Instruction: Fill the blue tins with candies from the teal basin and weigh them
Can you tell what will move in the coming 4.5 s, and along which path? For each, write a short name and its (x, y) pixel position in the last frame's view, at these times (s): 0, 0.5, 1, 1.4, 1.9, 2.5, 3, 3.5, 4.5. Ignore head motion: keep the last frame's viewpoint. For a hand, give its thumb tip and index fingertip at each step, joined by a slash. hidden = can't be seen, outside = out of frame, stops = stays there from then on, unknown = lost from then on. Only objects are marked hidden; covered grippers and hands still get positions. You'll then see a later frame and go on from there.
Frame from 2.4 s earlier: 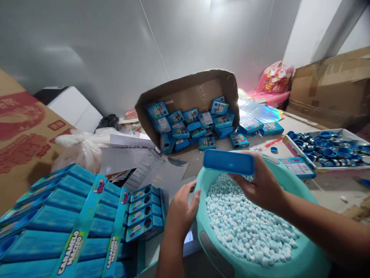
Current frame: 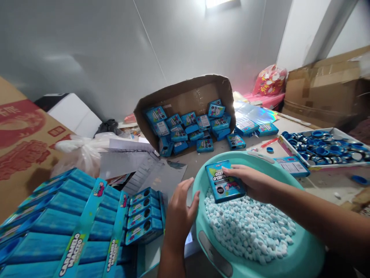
blue candy tin: (224, 181) (219, 196) (177, 178) (178, 188) (178, 193) (178, 193) (180, 190) (189, 189) (178, 197)
left hand: (196, 193)/(194, 179) (204, 207)/(210, 190) (174, 189)/(172, 186) (179, 191)/(163, 179) (170, 185)/(173, 177) (160, 187)/(164, 181) (180, 195)/(168, 177) (194, 202)/(209, 198) (178, 201)/(169, 180)
right hand: (220, 169)/(218, 174) (214, 181)/(210, 187) unknown

